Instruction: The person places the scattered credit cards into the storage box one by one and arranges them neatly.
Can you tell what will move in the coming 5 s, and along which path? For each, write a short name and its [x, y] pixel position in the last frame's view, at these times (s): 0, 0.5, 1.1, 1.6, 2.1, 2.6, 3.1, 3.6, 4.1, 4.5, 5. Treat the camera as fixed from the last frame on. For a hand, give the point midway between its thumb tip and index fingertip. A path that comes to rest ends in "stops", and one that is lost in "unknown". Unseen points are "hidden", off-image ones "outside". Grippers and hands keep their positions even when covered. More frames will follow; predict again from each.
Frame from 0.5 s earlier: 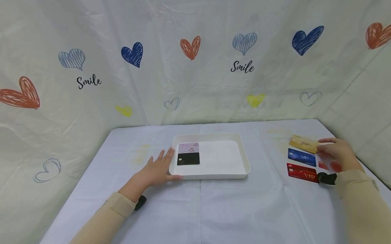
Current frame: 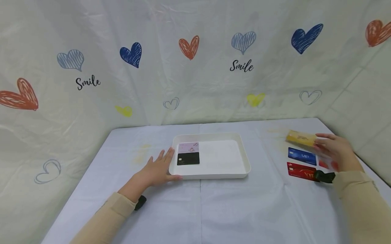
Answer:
gold credit card: [301, 139] [288, 136] [274, 139] [263, 138] [246, 145] [231, 151] [218, 150] [207, 153] [200, 155] [194, 158] [191, 161]
right hand: [321, 138] [307, 134] [291, 136] [280, 135] [262, 141] [248, 145] [235, 146] [223, 149] [216, 151] [210, 153] [206, 158]

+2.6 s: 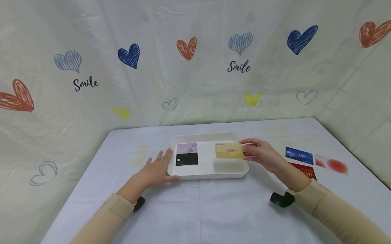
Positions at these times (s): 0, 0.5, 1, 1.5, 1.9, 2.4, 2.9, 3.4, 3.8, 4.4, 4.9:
gold credit card: [229, 150] [216, 150] [205, 153] [198, 155] [193, 158] [190, 162] [188, 167] stops
right hand: [246, 145] [233, 146] [221, 149] [214, 151] [208, 153] [204, 158] [202, 162] [200, 164] [200, 169] stops

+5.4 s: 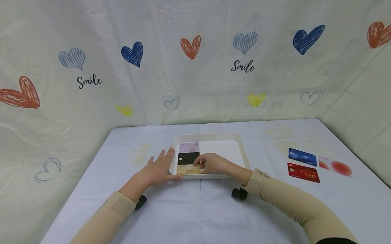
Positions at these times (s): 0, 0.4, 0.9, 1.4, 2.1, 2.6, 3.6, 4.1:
right hand: [203, 171] [203, 171] [203, 168] [209, 159] [229, 151] [248, 145] [284, 137] [299, 141]

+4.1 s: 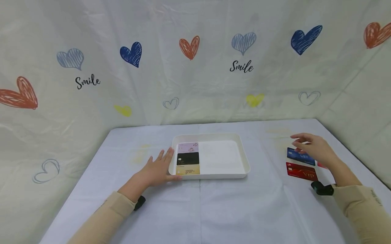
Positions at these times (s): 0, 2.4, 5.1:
blue VIP card: [300, 157] hidden [291, 148]

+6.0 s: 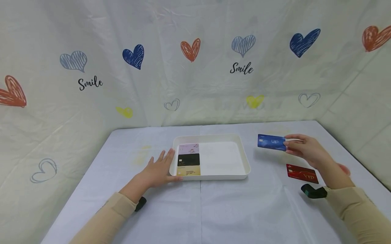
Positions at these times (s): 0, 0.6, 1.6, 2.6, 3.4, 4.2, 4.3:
blue VIP card: [272, 142] [259, 143] [232, 147] [219, 142] [208, 144] stops
right hand: [291, 139] [277, 140] [250, 144] [236, 139] [224, 139] stops

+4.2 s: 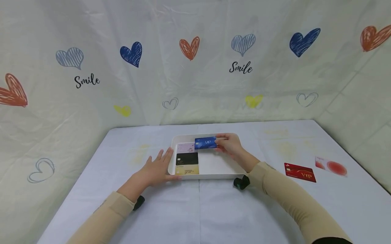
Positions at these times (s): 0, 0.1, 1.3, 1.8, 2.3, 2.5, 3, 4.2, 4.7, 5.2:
right hand: [221, 139] [221, 139] [220, 142] [218, 145] [218, 145] [218, 145] [218, 146] [218, 145] [221, 140] [229, 140]

